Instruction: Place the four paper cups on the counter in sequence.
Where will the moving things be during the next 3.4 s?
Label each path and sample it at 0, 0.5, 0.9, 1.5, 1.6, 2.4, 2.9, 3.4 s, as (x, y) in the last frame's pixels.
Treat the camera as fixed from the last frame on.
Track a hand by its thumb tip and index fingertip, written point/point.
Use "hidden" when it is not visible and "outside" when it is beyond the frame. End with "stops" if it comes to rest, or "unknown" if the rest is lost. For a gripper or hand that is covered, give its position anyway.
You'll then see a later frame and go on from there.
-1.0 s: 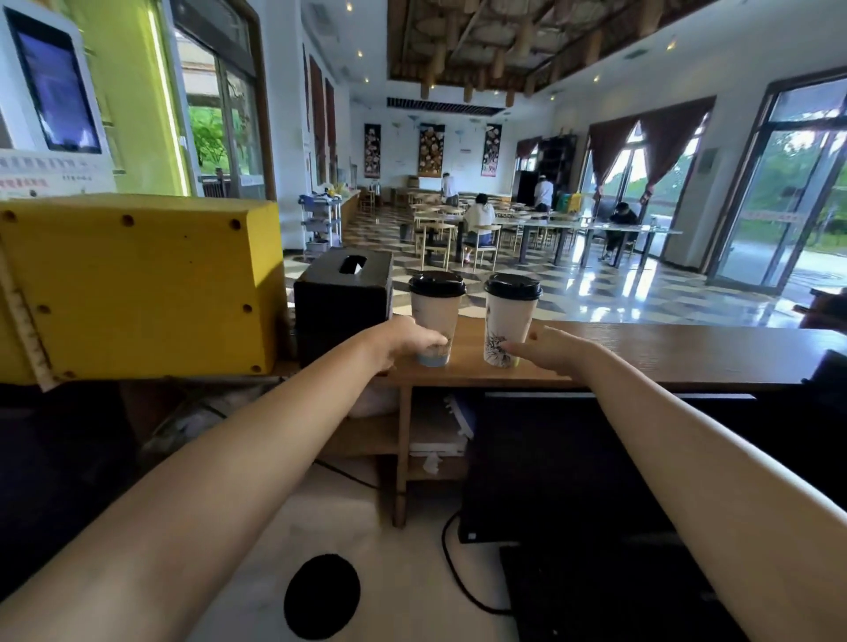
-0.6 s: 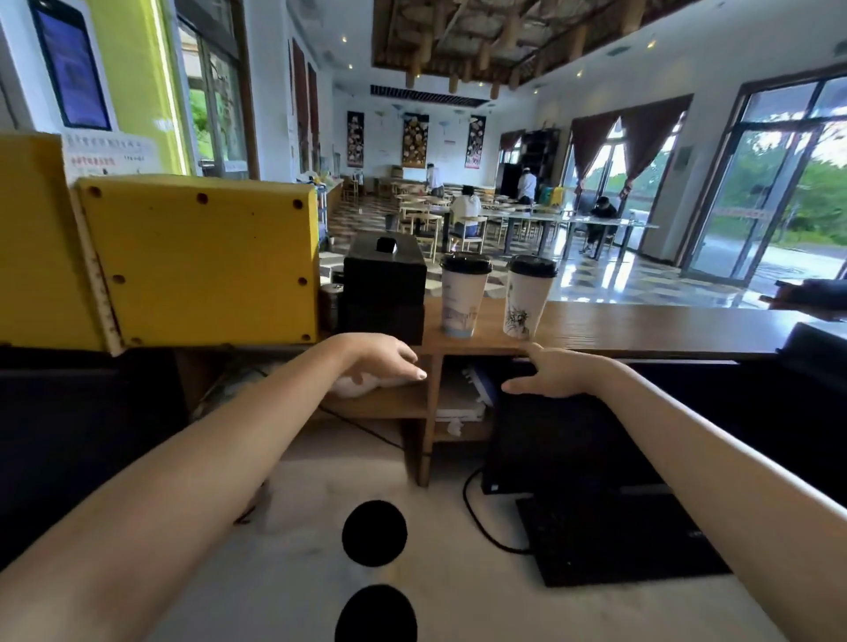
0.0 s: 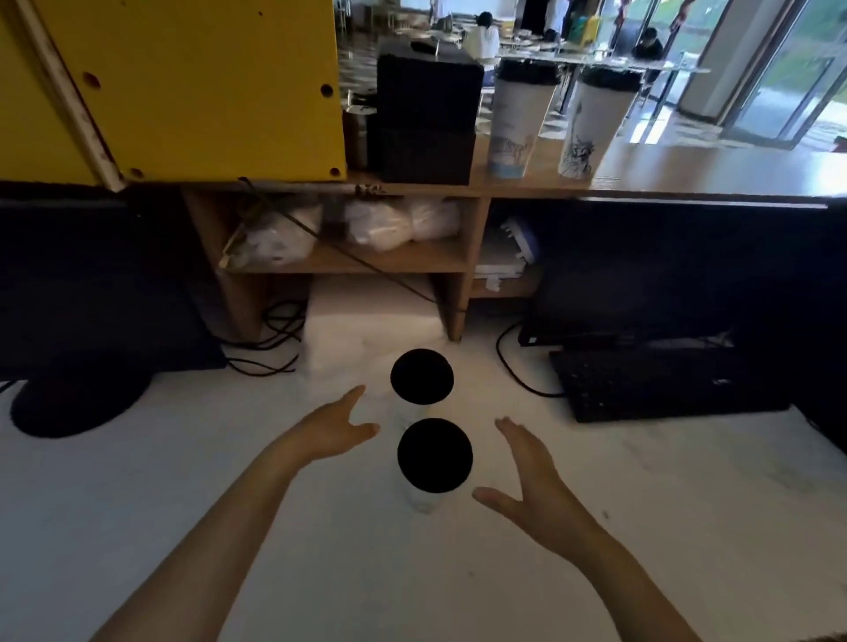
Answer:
white paper cup with black lid: (421, 387) (420, 388) (421, 387) (455, 367) (477, 350) (722, 132) (659, 128) (657, 126)
white paper cup with black lid: (433, 466) (433, 466) (436, 460) (581, 413) (615, 393) outside (755, 128) (744, 131)
left hand: (384, 422)/(364, 379) (417, 432)/(396, 372) (431, 415)/(407, 367) (468, 393)/(441, 343) (491, 373)/(464, 324) (765, 148)/(721, 112) (700, 134)/(652, 113) (692, 137)/(648, 119)
right hand: (472, 487)/(499, 414) (414, 522)/(445, 458) (415, 500)/(442, 446) (541, 451)/(573, 401) (573, 429)/(600, 380) (834, 154)/(844, 131) (718, 151)/(734, 137) (709, 154)/(718, 153)

